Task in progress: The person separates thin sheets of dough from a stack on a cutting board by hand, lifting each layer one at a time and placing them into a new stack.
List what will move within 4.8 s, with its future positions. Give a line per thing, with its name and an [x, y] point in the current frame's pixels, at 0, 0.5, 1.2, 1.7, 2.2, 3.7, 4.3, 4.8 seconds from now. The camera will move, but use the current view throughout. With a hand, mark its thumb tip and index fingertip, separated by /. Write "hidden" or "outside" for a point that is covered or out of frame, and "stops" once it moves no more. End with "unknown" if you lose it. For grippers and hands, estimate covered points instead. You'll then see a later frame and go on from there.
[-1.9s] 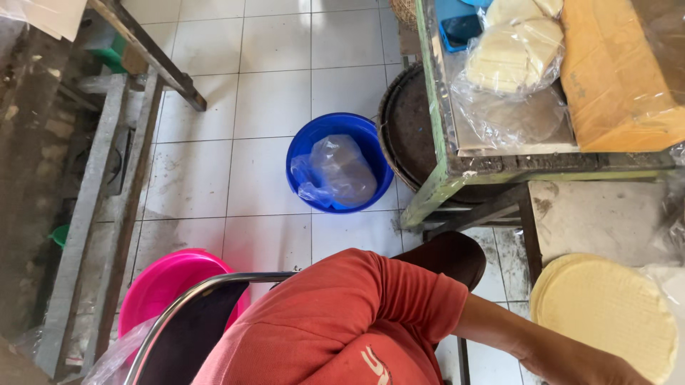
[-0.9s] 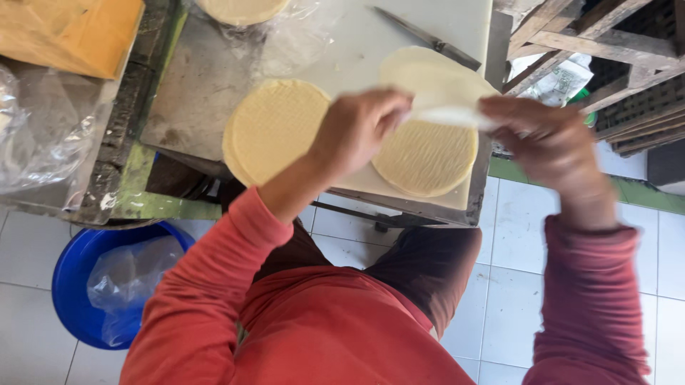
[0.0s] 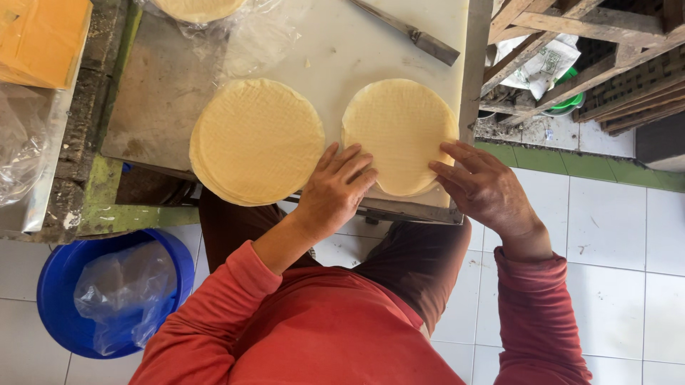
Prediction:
thin round dough sheet: [259, 140] [259, 140] [259, 140] [287, 130] [288, 130] [291, 123] [451, 77] [430, 144]
left hand: [367, 185]/[373, 175] [369, 188]/[373, 179] [341, 205]/[339, 187] [219, 194]/[220, 187] [220, 189]/[220, 179] [215, 162]/[196, 146] [208, 165]/[165, 126] [383, 161]/[398, 127]
right hand: [439, 182]/[434, 165] [446, 177]/[446, 161] [437, 145]/[446, 132] [236, 209]/[226, 190] [219, 202]/[220, 186] [273, 102]/[276, 108] [478, 25]/[461, 34] [469, 107]/[448, 110]

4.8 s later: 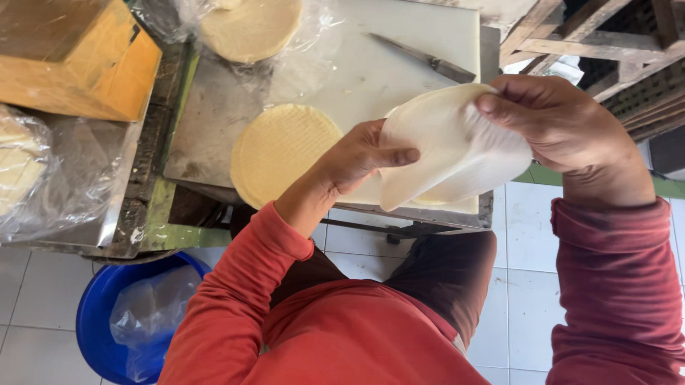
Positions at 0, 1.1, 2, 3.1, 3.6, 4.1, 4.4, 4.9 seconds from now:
thin round dough sheet: [452, 145] [427, 138] [421, 141] [419, 145] [408, 137] stops
left hand: [415, 153]/[424, 127] [398, 182]/[407, 161] [403, 191]/[406, 173] [406, 225]/[400, 173] [374, 209]/[359, 172] [340, 174]/[318, 154] [303, 166]/[281, 150] [244, 150]/[228, 151]
right hand: [485, 101]/[467, 108] [463, 174]/[455, 160] [462, 178]/[453, 164] [413, 152]/[420, 122] [425, 159]/[429, 134] [424, 164]/[428, 143] [456, 173]/[475, 152] [389, 150]/[399, 132]

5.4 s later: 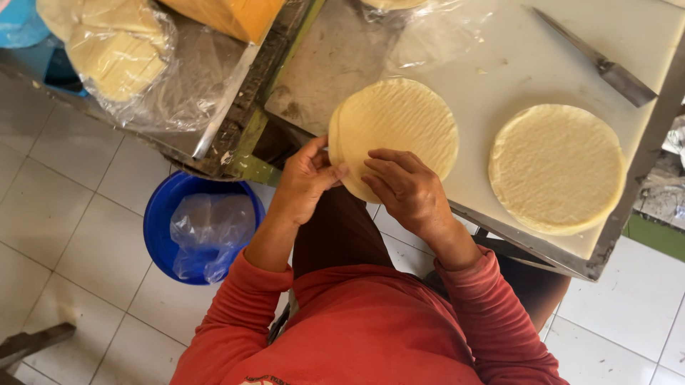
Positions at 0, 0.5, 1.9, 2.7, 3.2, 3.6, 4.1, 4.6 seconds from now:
thin round dough sheet: [396, 136] [397, 132] [411, 132] [446, 119] [682, 164] [614, 227] [602, 118] [551, 159]
left hand: [343, 165]/[341, 140] [351, 170]/[350, 155] [384, 139]/[377, 132] [370, 105]/[371, 100] [392, 96]/[382, 58] [582, 179]/[575, 164] [548, 161]/[564, 157] [530, 211]/[542, 201]
right hand: [367, 178]/[370, 162] [352, 174]/[363, 159] [421, 129]/[421, 129] [522, 99]/[506, 104] outside [684, 176]/[655, 186] [665, 173]/[663, 167] [599, 217]/[599, 199]

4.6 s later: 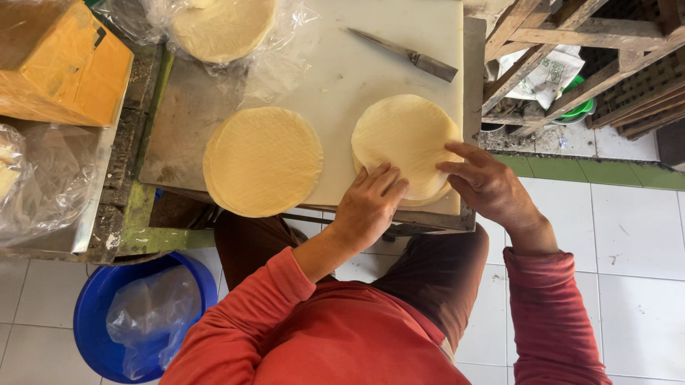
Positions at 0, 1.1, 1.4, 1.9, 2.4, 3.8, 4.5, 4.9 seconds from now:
left hand: [399, 194]/[403, 183] [340, 216]/[333, 200] [220, 198]/[210, 196] [235, 210]/[240, 205] [255, 211]/[262, 207] [247, 215]/[253, 214] [239, 215]/[249, 213] [240, 200]/[244, 203]
right hand: [448, 181]/[440, 166] [424, 166]/[420, 153] [274, 211]/[268, 193] [236, 213]/[233, 201] [250, 210]/[252, 203] [245, 217]/[248, 211] [255, 196]/[260, 196] [251, 203]/[257, 201]

